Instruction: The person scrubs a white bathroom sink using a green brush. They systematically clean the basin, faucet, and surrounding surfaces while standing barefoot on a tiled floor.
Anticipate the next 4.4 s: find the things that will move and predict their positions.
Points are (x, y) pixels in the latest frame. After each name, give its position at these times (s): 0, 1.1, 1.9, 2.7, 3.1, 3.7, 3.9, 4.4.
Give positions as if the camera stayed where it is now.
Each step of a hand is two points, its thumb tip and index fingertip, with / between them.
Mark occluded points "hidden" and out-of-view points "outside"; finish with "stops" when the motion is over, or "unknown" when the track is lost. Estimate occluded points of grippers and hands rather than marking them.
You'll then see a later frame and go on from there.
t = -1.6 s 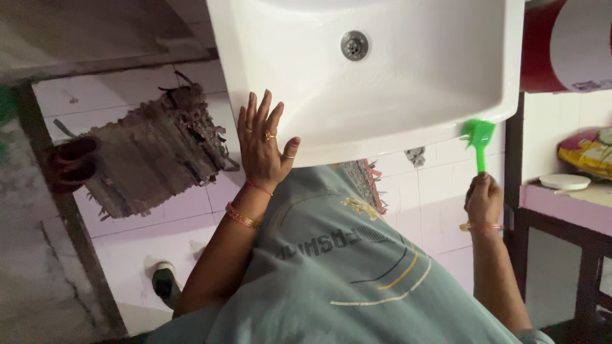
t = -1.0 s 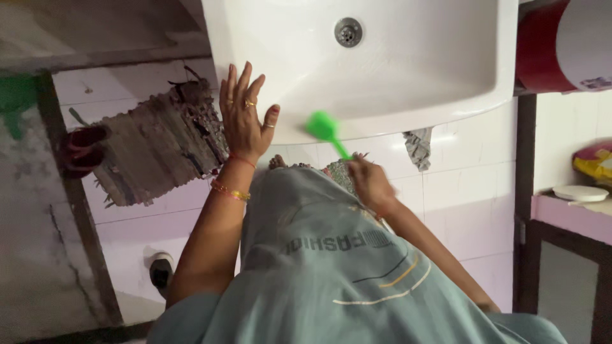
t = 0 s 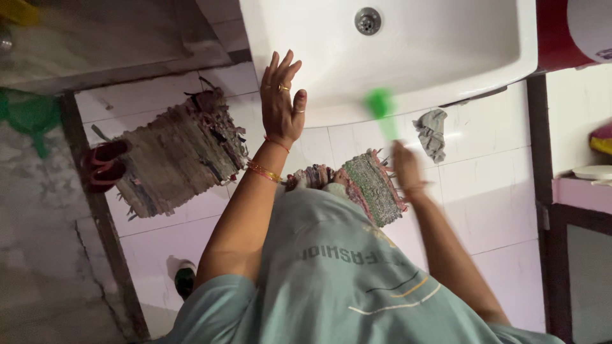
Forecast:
green scrub brush: (383, 114) (386, 110) (465, 111) (331, 132) (381, 126) (295, 102) (286, 13) outside
left hand: (302, 90)/(300, 61) (319, 88)/(313, 61) (301, 101)/(287, 83) (271, 138)/(263, 125) (262, 136)/(253, 122) (243, 135)/(234, 122) (257, 122)/(242, 108) (280, 98)/(259, 83)
right hand: (398, 156)/(398, 144) (415, 140)/(411, 143) (475, 138)/(482, 139) (360, 147)/(366, 146) (394, 146)/(405, 149) (325, 102)/(340, 112) (305, 33)/(318, 51) outside

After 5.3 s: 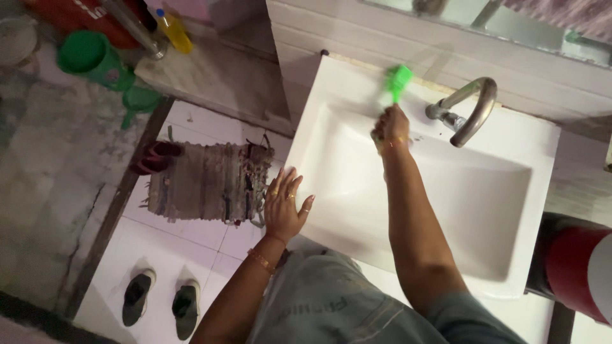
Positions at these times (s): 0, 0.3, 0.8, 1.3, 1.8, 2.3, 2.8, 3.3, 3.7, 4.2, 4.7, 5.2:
green scrub brush: (397, 88) (344, 101) (419, 114) (484, 163) (474, 134) (556, 144) (512, 163) (520, 217) (544, 262) (532, 303) (514, 270) (515, 228)
left hand: (312, 198)/(299, 179) (312, 197)/(300, 178) (310, 196)/(298, 177) (310, 192)/(300, 177) (310, 192)/(301, 175) (319, 208)/(309, 190) (404, 241)/(396, 222) (408, 246)/(397, 224) (411, 246)/(400, 226) (411, 253)/(404, 233) (443, 273)/(438, 251) (454, 273)/(443, 251)
right hand: (384, 106)/(379, 113) (357, 122)/(355, 129) (400, 133)/(396, 143) (471, 183)/(467, 192) (483, 154)/(477, 168) (550, 160)/(542, 174) (521, 187)/(513, 199) (544, 235)/(538, 241) (559, 287)/(554, 303) (552, 324)/outside (527, 286)/(524, 307) (526, 243)/(519, 260)

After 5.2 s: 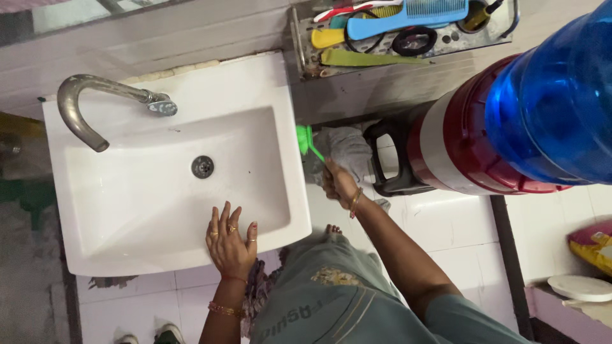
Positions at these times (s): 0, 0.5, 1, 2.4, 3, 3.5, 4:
green scrub brush: (309, 144) (306, 116) (304, 106) (319, 214) (280, 240) (247, 210) (269, 221)
left hand: (253, 223)/(238, 210) (254, 222)/(239, 207) (255, 222)/(240, 208) (252, 239)/(240, 223) (195, 288)/(185, 272) (174, 299)/(164, 289) (183, 294)/(172, 281)
right hand: (327, 151)/(329, 169) (324, 127)/(325, 147) (322, 127)/(323, 145) (338, 234)/(343, 255) (299, 263)/(303, 275) (264, 218)/(266, 213) (280, 233)/(282, 237)

